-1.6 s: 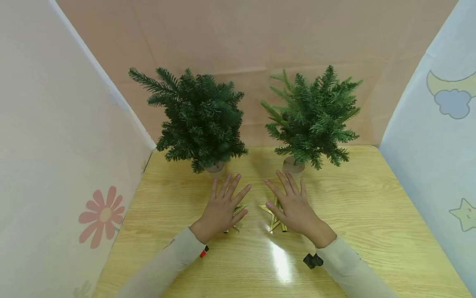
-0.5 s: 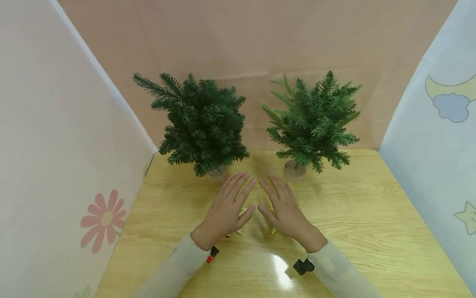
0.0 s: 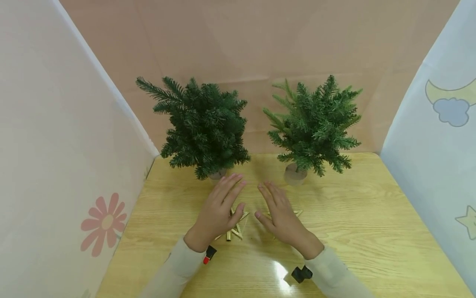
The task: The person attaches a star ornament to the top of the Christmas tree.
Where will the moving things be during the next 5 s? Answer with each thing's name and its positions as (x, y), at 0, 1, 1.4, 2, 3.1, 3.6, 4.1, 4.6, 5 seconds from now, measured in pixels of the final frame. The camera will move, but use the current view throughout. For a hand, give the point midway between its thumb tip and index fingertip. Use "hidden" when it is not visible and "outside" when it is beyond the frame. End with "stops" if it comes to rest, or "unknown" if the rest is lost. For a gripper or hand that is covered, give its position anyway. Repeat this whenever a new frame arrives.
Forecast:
left hand: (248, 194) (199, 183) (195, 175) (205, 172) (211, 174) stops
right hand: (262, 203) (258, 207) (258, 209) (253, 210) (240, 211) (238, 219) (238, 223) stops

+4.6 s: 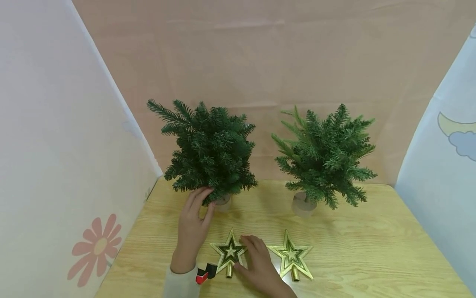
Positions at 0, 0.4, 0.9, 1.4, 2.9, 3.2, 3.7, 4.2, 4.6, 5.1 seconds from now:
gold star tree topper: (231, 252) (231, 252) (231, 251) (232, 252) (238, 245) stops
right hand: (240, 254) (239, 257) (239, 257) (240, 257) (246, 247) (248, 245) (249, 243) (251, 242) stops

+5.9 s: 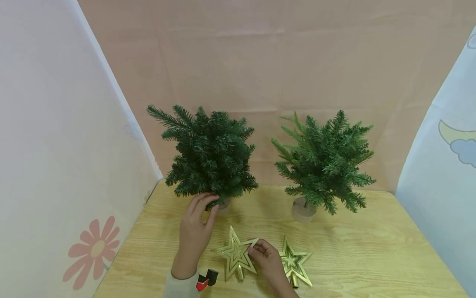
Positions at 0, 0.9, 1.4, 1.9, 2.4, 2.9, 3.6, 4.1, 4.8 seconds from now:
gold star tree topper: (237, 251) (237, 248) (243, 243) (246, 237) (253, 230) (260, 223) (264, 219) (265, 216) (264, 209)
right hand: (252, 251) (254, 252) (260, 247) (265, 240) (273, 234) (280, 230) (285, 226) (286, 223) (288, 215)

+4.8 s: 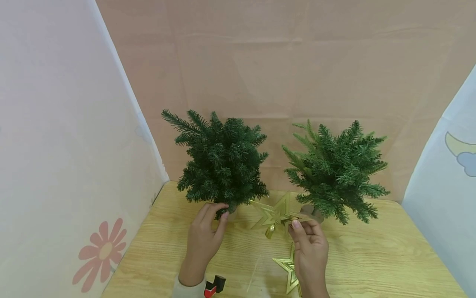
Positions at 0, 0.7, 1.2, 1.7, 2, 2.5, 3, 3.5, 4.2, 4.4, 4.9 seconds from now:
gold star tree topper: (277, 216) (274, 208) (275, 204) (270, 195) (269, 193) (266, 185) (265, 181) (260, 175) (256, 166) (256, 165) (255, 162)
right hand: (301, 223) (301, 214) (304, 209) (297, 199) (297, 196) (294, 189) (292, 183) (287, 176) (282, 166) stops

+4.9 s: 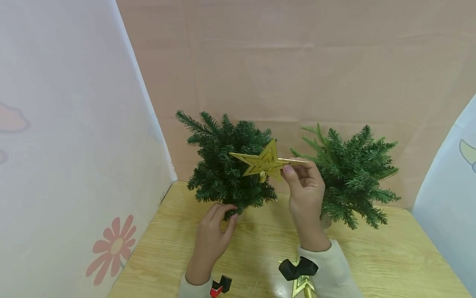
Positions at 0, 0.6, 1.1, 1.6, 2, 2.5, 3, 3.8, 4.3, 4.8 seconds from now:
gold star tree topper: (266, 163) (266, 161) (263, 157) (261, 154) (259, 153) (257, 153) (256, 150) (257, 144) (256, 139) (254, 132)
right hand: (292, 165) (292, 162) (290, 159) (289, 156) (286, 156) (284, 156) (283, 154) (283, 148) (282, 143) (281, 136)

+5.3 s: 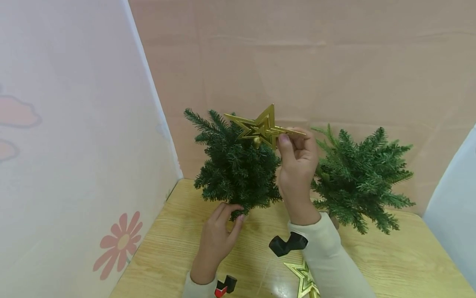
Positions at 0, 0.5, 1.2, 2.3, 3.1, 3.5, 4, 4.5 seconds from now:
gold star tree topper: (261, 129) (258, 127) (257, 129) (256, 133) (254, 136) stops
right hand: (289, 132) (285, 129) (284, 130) (280, 135) (277, 136) stops

